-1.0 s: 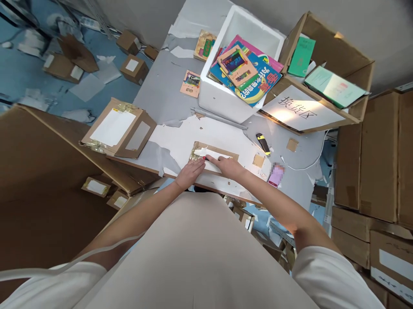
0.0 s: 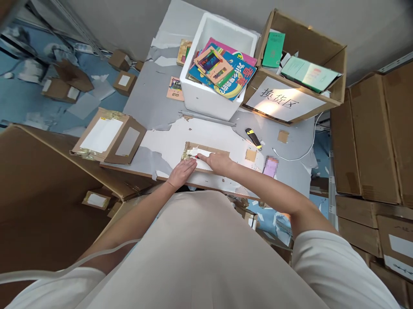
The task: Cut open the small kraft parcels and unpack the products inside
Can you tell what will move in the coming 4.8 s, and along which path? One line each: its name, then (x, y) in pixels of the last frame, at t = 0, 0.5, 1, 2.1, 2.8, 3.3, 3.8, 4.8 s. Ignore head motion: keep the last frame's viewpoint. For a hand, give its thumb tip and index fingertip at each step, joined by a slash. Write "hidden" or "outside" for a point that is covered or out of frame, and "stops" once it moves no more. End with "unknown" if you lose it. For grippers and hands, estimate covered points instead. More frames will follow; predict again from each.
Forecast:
small kraft cardboard parcel: (205, 155) (208, 161) (208, 161) (210, 157) (201, 141) stops
red and black utility knife: (199, 158) (234, 166) (238, 171) (238, 172) (230, 153) (227, 155) (224, 153) (227, 168)
left hand: (193, 170)/(199, 164) (193, 170)/(200, 164) (194, 172)/(201, 164) (199, 169)/(204, 141) (193, 154)/(197, 128) (193, 154)/(197, 128) (193, 155)/(197, 129) (196, 156)/(198, 129)
right hand: (210, 162)/(198, 155) (249, 172)/(232, 163) (256, 179)/(238, 169) (239, 176)/(240, 167) (232, 161)/(233, 150) (227, 163)/(231, 152) (225, 166)/(230, 154) (225, 177)/(233, 164)

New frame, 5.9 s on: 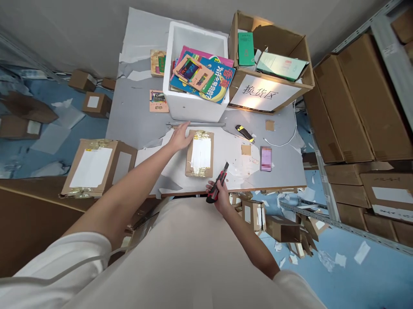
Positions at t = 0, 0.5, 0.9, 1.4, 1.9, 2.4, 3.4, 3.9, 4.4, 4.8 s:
small kraft cardboard parcel: (200, 154) (196, 149) (198, 153) (197, 153) (196, 153) (196, 152) (196, 152) (201, 165) (202, 162) (203, 166)
red and black utility knife: (217, 184) (227, 161) (229, 154) (226, 161) (221, 154) (220, 154) (228, 162) (230, 163) (230, 174) (234, 162)
left hand: (193, 136)/(191, 126) (179, 151)/(173, 149) (191, 163)/(189, 143) (200, 168)/(196, 143) (201, 167)/(196, 144) (204, 165)/(196, 142) (191, 168)/(171, 148) (181, 164)/(182, 163) unknown
right hand: (217, 178)/(218, 180) (224, 159)/(225, 157) (226, 158)/(228, 150) (227, 168)/(227, 154) (223, 168)/(224, 152) (225, 171)/(223, 154) (221, 165)/(224, 160) (224, 164)/(226, 164) (221, 178)/(225, 171) (225, 166)/(229, 164)

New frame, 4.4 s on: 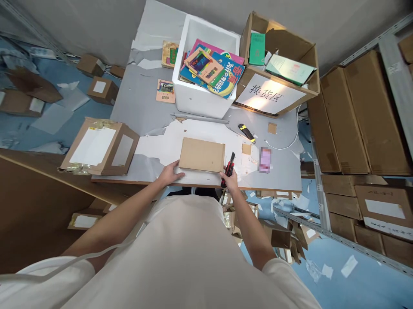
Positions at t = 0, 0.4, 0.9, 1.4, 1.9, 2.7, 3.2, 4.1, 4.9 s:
small kraft cardboard parcel: (202, 155) (204, 158) (204, 152) (204, 149) (205, 151) (207, 152) (208, 151) (206, 149) (205, 148)
red and black utility knife: (228, 170) (234, 157) (206, 152) (196, 149) (242, 158) (237, 165) (238, 175) (224, 151) (228, 167)
right hand: (220, 173)/(224, 167) (225, 161)/(228, 160) (212, 155)/(204, 145) (210, 152)/(196, 146) (253, 166)/(241, 156) (235, 167)/(235, 156) (235, 175)/(231, 164) (218, 152)/(221, 150) (227, 164)/(227, 163)

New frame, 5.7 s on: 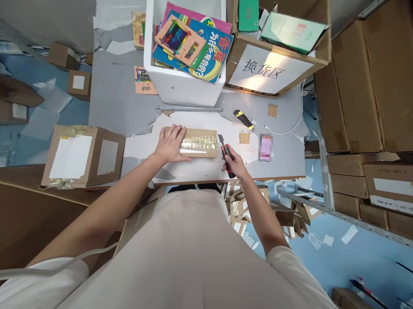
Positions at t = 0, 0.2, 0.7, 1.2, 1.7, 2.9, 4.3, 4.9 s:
red and black utility knife: (226, 157) (226, 158) (229, 163) (232, 155) (233, 165) stops
green and white product box: hidden hidden hidden hidden hidden (189, 147) (186, 144) (174, 143)
left hand: (192, 159)/(186, 128) (192, 159)/(186, 128) (192, 157)/(186, 129) (189, 158)/(184, 137) (182, 157)/(184, 152) (183, 158)/(172, 141) (180, 165)/(161, 132) (179, 162)/(162, 132)
right hand: (224, 156)/(227, 144) (223, 155)/(226, 144) (229, 167)/(224, 156) (231, 165)/(232, 154) (209, 143)/(206, 136) (208, 149)/(209, 143) (180, 151)/(173, 144) (180, 153)/(175, 139)

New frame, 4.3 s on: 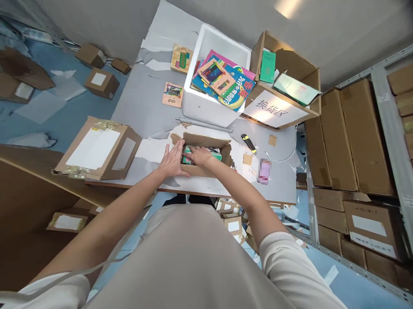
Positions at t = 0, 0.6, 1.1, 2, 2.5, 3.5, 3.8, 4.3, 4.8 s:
small kraft cardboard parcel: (204, 154) (206, 156) (199, 155) (203, 132) stops
green and white product box: (201, 155) (193, 152) (204, 146) (210, 177) (199, 172) (206, 175) (203, 175) (203, 174) (203, 169)
left hand: (191, 173)/(182, 140) (191, 171)/(183, 141) (192, 167)/(184, 138) (214, 180)/(210, 162) (192, 167)/(186, 158) (194, 174)/(193, 170) (198, 187)/(197, 162) (202, 182)/(200, 164) (200, 181)/(199, 185)
right hand: (194, 161)/(188, 153) (195, 163)/(193, 149) (207, 155)/(208, 142) (204, 190)/(217, 165) (214, 176)/(211, 175) (215, 186)/(213, 173) (206, 187)/(203, 172) (211, 168)/(206, 164) (212, 163)/(205, 162)

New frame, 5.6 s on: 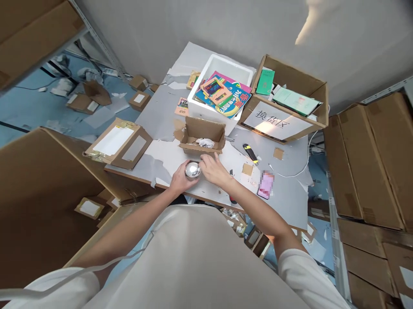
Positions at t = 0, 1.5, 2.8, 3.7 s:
green and white product box: (193, 173) (183, 172) stops
pale blue bottle with a silver lid: (192, 170) (201, 139) (198, 147) (212, 148)
left hand: (198, 179)/(190, 161) (178, 158)/(191, 150) (172, 159)/(193, 166) (176, 159)/(190, 162)
right hand: (203, 167)/(198, 169) (218, 119)/(225, 109) (211, 153)/(214, 115) (230, 149)/(237, 133)

